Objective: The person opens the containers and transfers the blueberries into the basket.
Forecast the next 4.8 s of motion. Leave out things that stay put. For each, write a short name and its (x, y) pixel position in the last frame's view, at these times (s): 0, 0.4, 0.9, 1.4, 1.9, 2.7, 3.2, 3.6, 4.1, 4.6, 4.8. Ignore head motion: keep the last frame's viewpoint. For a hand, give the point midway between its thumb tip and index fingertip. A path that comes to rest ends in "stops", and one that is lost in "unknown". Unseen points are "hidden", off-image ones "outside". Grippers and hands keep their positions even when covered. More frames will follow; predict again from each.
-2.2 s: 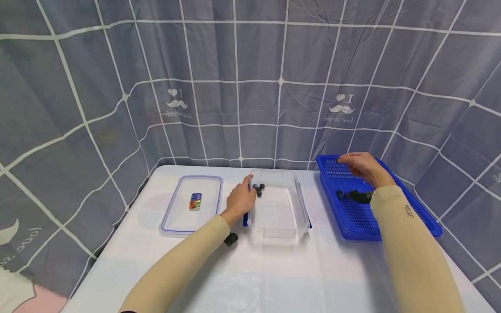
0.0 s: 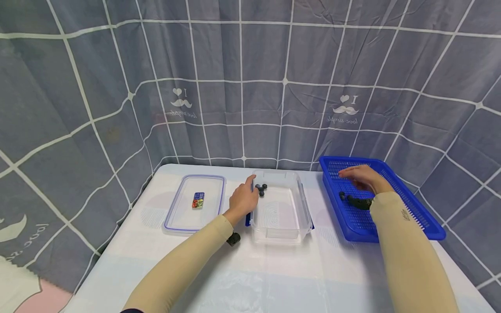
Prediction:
right hand: (337, 175) (325, 164) (304, 161) (285, 162) (270, 164) (263, 174) (264, 180) (264, 183) (265, 185) stops

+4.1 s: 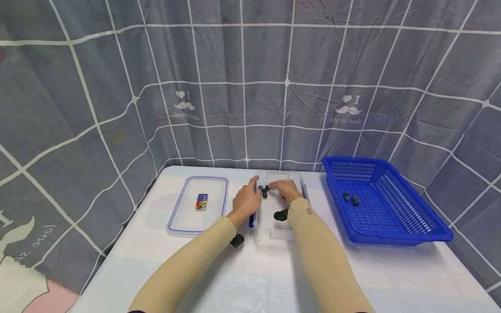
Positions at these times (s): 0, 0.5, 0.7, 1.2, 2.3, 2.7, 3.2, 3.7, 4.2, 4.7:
blueberry: (268, 188) (268, 188) (268, 188) (267, 188) (267, 178) (270, 173) (279, 166) (296, 160) (320, 163) (342, 173)
right hand: (267, 186) (267, 188) (268, 189) (268, 189) (266, 180) (269, 173) (278, 165) (296, 161) (321, 163) (343, 175)

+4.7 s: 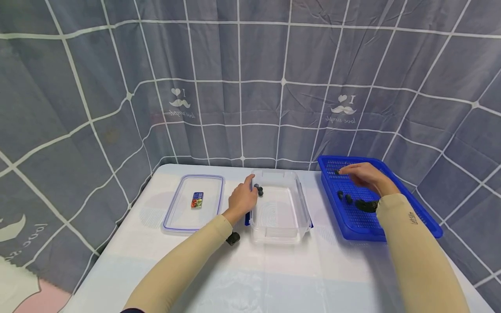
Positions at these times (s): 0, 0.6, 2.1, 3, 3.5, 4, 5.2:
blueberry: (337, 172) (347, 193) hidden hidden (350, 200) stops
right hand: (337, 174) (354, 193) (332, 170) (290, 164) (269, 169) (260, 177) (259, 191)

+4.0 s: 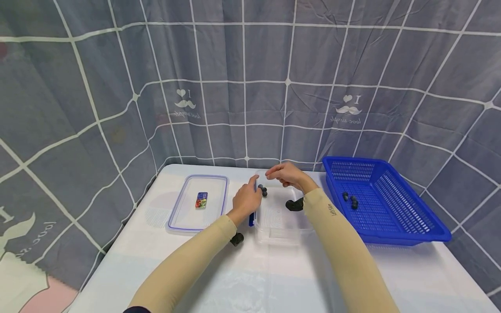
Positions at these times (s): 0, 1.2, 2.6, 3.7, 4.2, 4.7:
blueberry: (265, 194) (265, 194) (264, 193) (265, 178) (271, 169) (288, 160)
right hand: (264, 177) (263, 192) (262, 193) (263, 178) (271, 168) (288, 160)

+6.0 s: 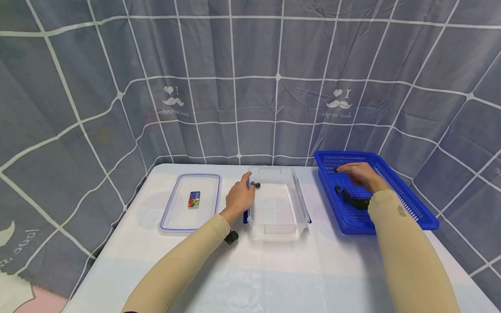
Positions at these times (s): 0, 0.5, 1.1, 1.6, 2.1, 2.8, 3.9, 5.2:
blueberry: (336, 170) (339, 179) hidden hidden hidden (341, 196) stops
right hand: (336, 170) (340, 181) (333, 173) (315, 159) (293, 159) (266, 169) (255, 180) (256, 185)

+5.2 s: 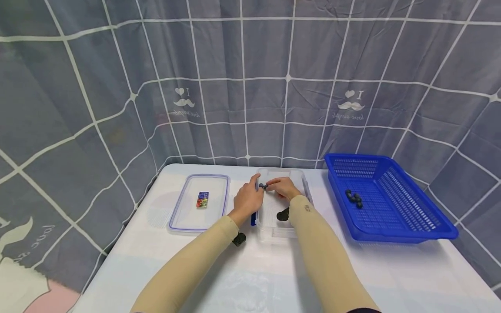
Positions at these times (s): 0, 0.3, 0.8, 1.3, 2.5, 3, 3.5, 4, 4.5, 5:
blueberry: (265, 187) (265, 188) (266, 188) (265, 182) (286, 164) (309, 160) (334, 163) (344, 172) (348, 183) (351, 188)
right hand: (264, 187) (264, 187) (264, 187) (264, 182) (285, 163) (309, 159) (333, 163) (343, 173) (348, 185) (351, 189)

